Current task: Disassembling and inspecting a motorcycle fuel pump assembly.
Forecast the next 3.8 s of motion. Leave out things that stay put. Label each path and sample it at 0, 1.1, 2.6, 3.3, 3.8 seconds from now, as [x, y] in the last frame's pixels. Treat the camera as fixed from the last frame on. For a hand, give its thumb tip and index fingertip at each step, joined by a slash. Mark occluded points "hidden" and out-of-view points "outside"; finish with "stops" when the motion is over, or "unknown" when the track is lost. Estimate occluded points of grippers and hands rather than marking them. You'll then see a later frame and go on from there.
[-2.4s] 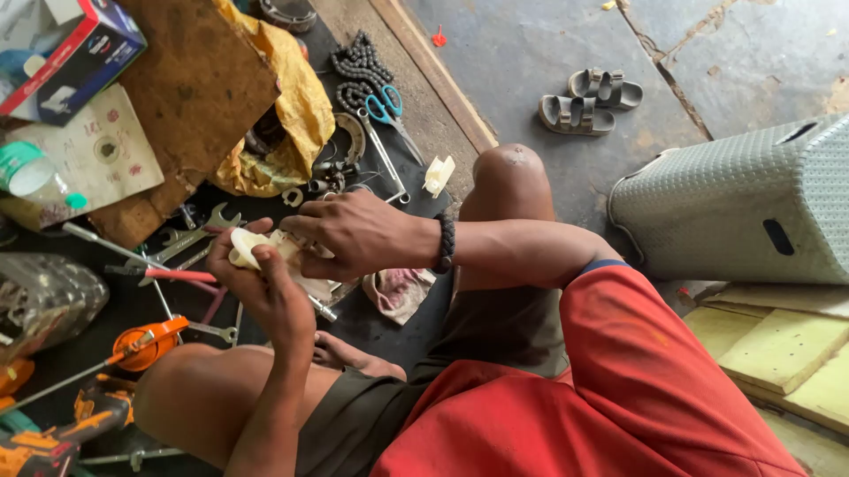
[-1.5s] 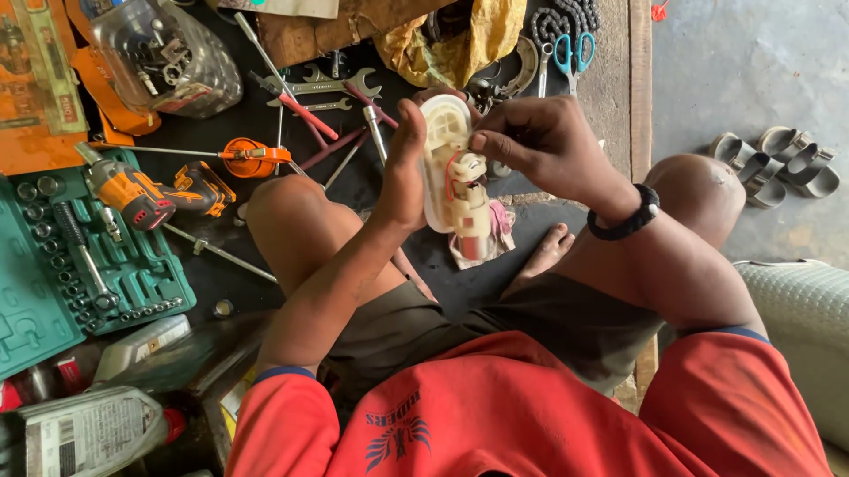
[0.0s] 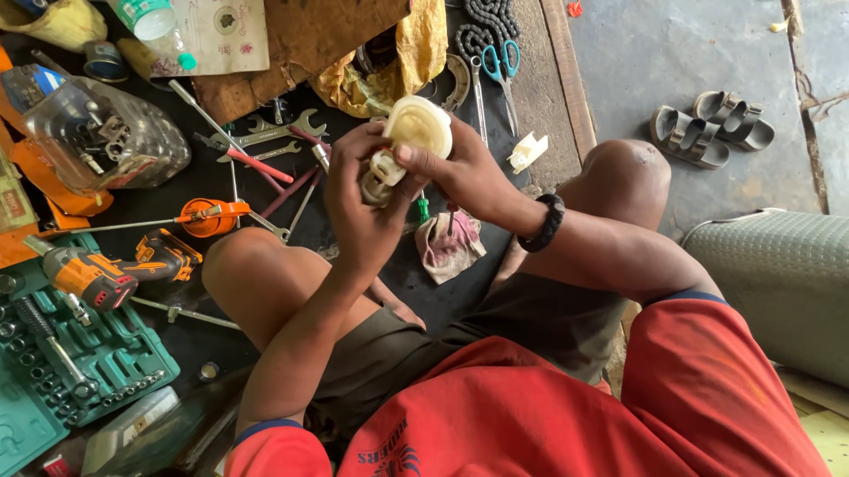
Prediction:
cream fuel pump assembly: [405, 143] [403, 164] [415, 196] [415, 197] [423, 191]
left hand: [429, 171]/[386, 136] [408, 183]/[387, 163] [394, 199]/[399, 189] [430, 235]/[406, 177] [428, 216]/[406, 185]
right hand: [405, 156]/[402, 124] [429, 152]/[419, 120] [446, 218]/[429, 182] [441, 212]/[429, 177] [438, 202]/[425, 183]

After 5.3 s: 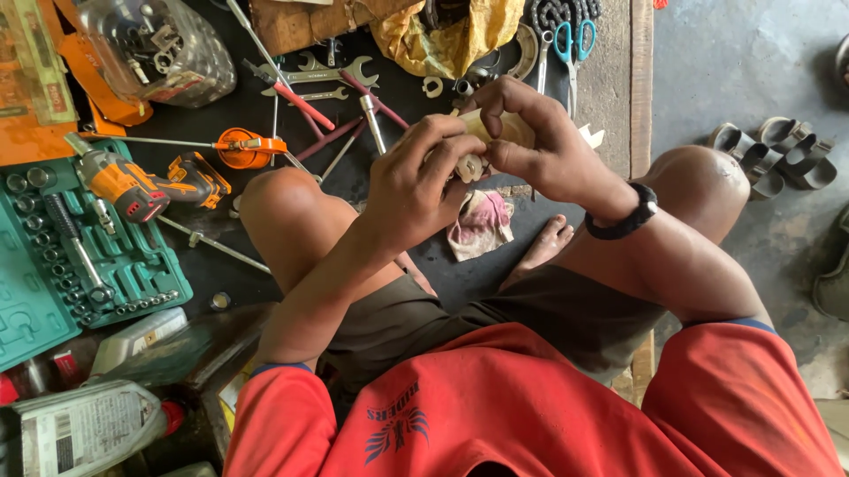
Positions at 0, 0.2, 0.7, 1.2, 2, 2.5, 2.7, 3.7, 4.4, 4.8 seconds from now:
cream fuel pump assembly: [483, 146] [488, 146] [487, 147] [481, 151] [478, 175] [494, 194] [487, 173] [468, 151] stops
red-handled screwdriver: hidden [534, 173] [531, 173] hidden hidden hidden hidden [561, 108] [538, 108] [514, 121]
left hand: [466, 167]/[475, 144] [470, 165]/[476, 142] [492, 168]/[478, 140] [497, 169]/[478, 140] [462, 168]/[470, 159] [468, 132]/[518, 140] [465, 131]/[519, 150] [438, 110]/[471, 106] [439, 103]/[475, 104] [443, 104]/[479, 112]
right hand: [492, 155]/[494, 133] [507, 131]/[487, 120] [498, 116]/[474, 108] [506, 91]/[475, 105] [494, 101]/[479, 122] [535, 105]/[500, 128] [600, 11]/[532, 45] [614, 74]/[667, 97] [568, 95]/[586, 86] [552, 145]/[566, 145]

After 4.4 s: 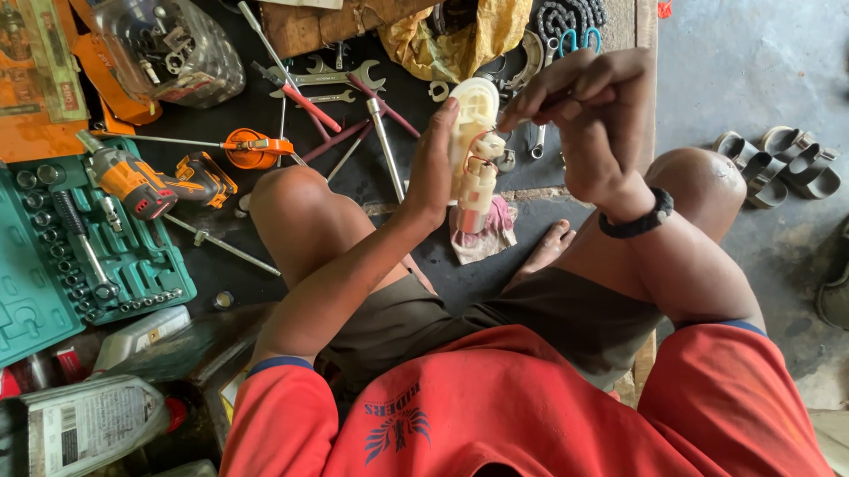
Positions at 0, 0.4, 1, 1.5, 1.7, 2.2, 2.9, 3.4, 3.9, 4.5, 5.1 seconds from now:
cream fuel pump assembly: [475, 155] [474, 158] [463, 148] [458, 142] [460, 146] [465, 146] [466, 134] [473, 149] [469, 145] [470, 152] [468, 153]
red-handled screwdriver: [547, 109] [523, 121] [487, 139] [483, 159] [481, 162] [491, 156] [478, 175] [526, 174] [492, 181] [494, 187] [518, 175]
left hand: [446, 103]/[482, 104] [451, 103]/[487, 113] [439, 99]/[468, 96] [424, 104]/[457, 98] [424, 102]/[466, 103] [436, 102]/[470, 106] [446, 111]/[463, 105] [446, 117]/[479, 105] [442, 114]/[473, 108] [436, 120]/[475, 107] [435, 121]/[474, 106]
right hand: [577, 96]/[595, 87] [560, 146]/[574, 146] [529, 177]/[541, 196] [503, 232]/[513, 232] [498, 231]/[519, 243] [510, 234]/[520, 231] [447, 258]/[446, 261] [561, 246]/[570, 257] [500, 266]/[504, 275] [503, 276]/[508, 281] [525, 259]/[546, 269]

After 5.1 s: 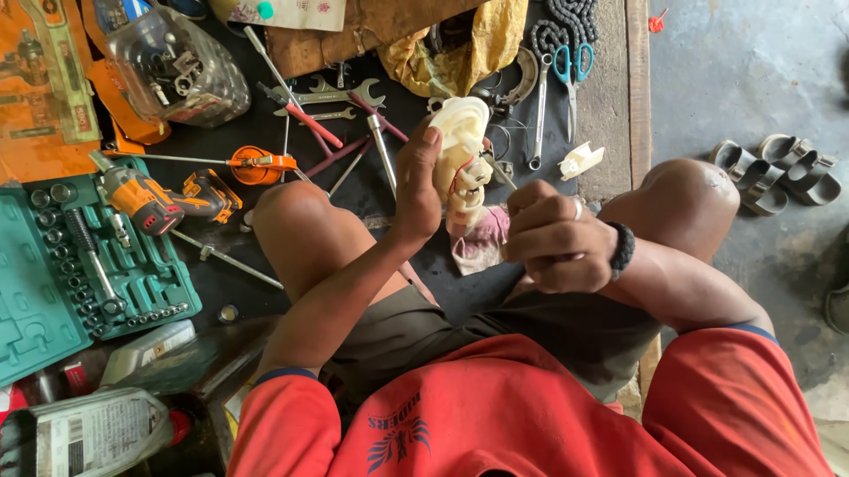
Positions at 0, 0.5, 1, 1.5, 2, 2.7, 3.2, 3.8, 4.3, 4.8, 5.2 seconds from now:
cream fuel pump assembly: [462, 162] [463, 162] [459, 156] [470, 176] [468, 220] [468, 227] [471, 232] [466, 200] [409, 101] [442, 105] [444, 69]
red-handled screwdriver: [508, 182] [508, 177] [524, 151] [542, 124] [509, 179] [506, 186] [507, 193] [545, 120] [613, 98] [552, 202] [550, 261]
left hand: [429, 133]/[466, 117] [433, 129]/[467, 117] [423, 118]/[466, 113] [460, 129]/[481, 144] [492, 160]/[498, 183] [500, 168]/[497, 212] [505, 183]/[494, 228] [479, 146]/[495, 200] [345, 64]/[417, 62] [385, 70]/[462, 68] [401, 52]/[443, 41]
right hand: [518, 263]/[538, 273] [547, 216]/[574, 238] [556, 206]/[574, 212] [589, 88]/[610, 76] [542, 79]/[543, 77] [515, 83]/[514, 76] [503, 100]/[511, 93] [585, 36]/[587, 53] [662, 29]/[657, 39] [527, 216]/[533, 196] [516, 259]/[519, 243]

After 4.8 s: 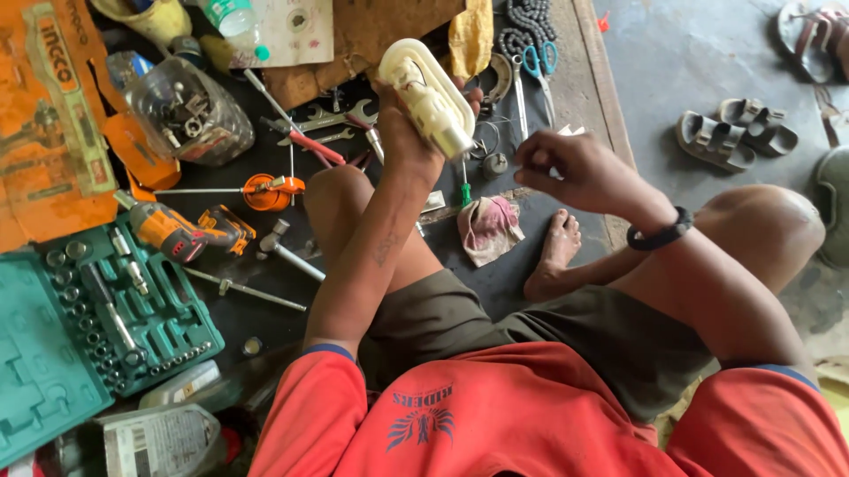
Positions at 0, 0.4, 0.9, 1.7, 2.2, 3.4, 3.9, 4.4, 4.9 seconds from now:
cream fuel pump assembly: [427, 98] [419, 81] [421, 96] [402, 120] [395, 122] [416, 137] [464, 81] [474, 105] [471, 125]
red-handled screwdriver: [541, 158] [548, 218] [505, 196] [478, 182] [458, 214] hidden [471, 160] stops
left hand: [372, 75]/[439, 63] [384, 58]/[419, 45] [377, 70]/[419, 66] [357, 78]/[395, 76] [349, 88]/[387, 87] [379, 134]/[402, 136] [423, 95]/[428, 36] [420, 187]/[405, 152] [417, 172]/[398, 122]
right hand: [522, 175]/[524, 158] [520, 215]/[519, 201] [513, 212]/[503, 196] [479, 193]/[485, 185] [458, 209]/[464, 203] [439, 166]/[442, 160] [481, 128]/[503, 92] [481, 161]/[523, 150] [500, 144]/[481, 154]

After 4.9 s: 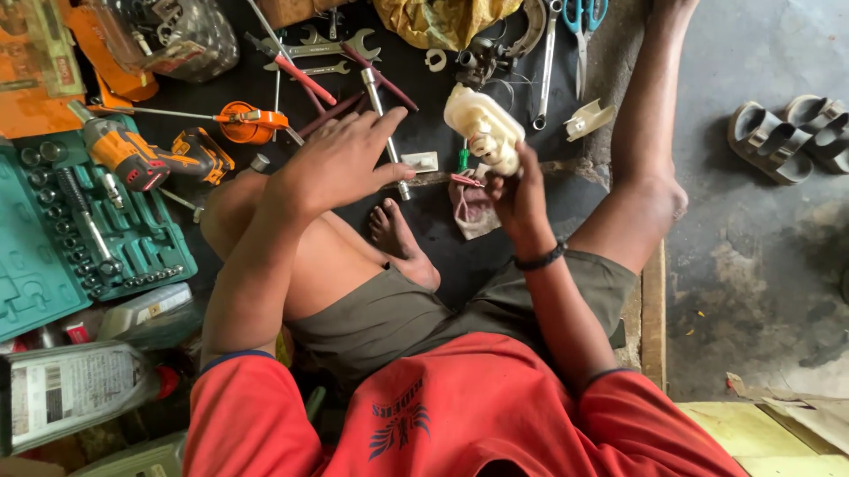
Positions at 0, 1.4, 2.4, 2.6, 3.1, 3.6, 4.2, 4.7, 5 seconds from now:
cream fuel pump assembly: [484, 130] [452, 151] stops
cream plastic pump cover: [588, 121] [588, 121] [558, 123] [571, 129] [488, 107] [478, 161] [473, 156] [474, 155] [471, 143]
left hand: [409, 175]/[397, 106] [410, 176]/[394, 107] [408, 176]/[398, 110] [413, 175]/[402, 113] [434, 170]/[428, 95] [451, 179]/[473, 130] [460, 177]/[445, 125] [452, 156]/[432, 123] [418, 128]/[453, 87]
right hand: [520, 144]/[497, 149] [494, 158]/[493, 152] [555, 135]/[558, 142] [566, 126]/[555, 142] [498, 140]/[499, 113] [525, 157]/[486, 132] [528, 158]/[469, 160] [542, 166]/[471, 163] [508, 179]/[513, 133]

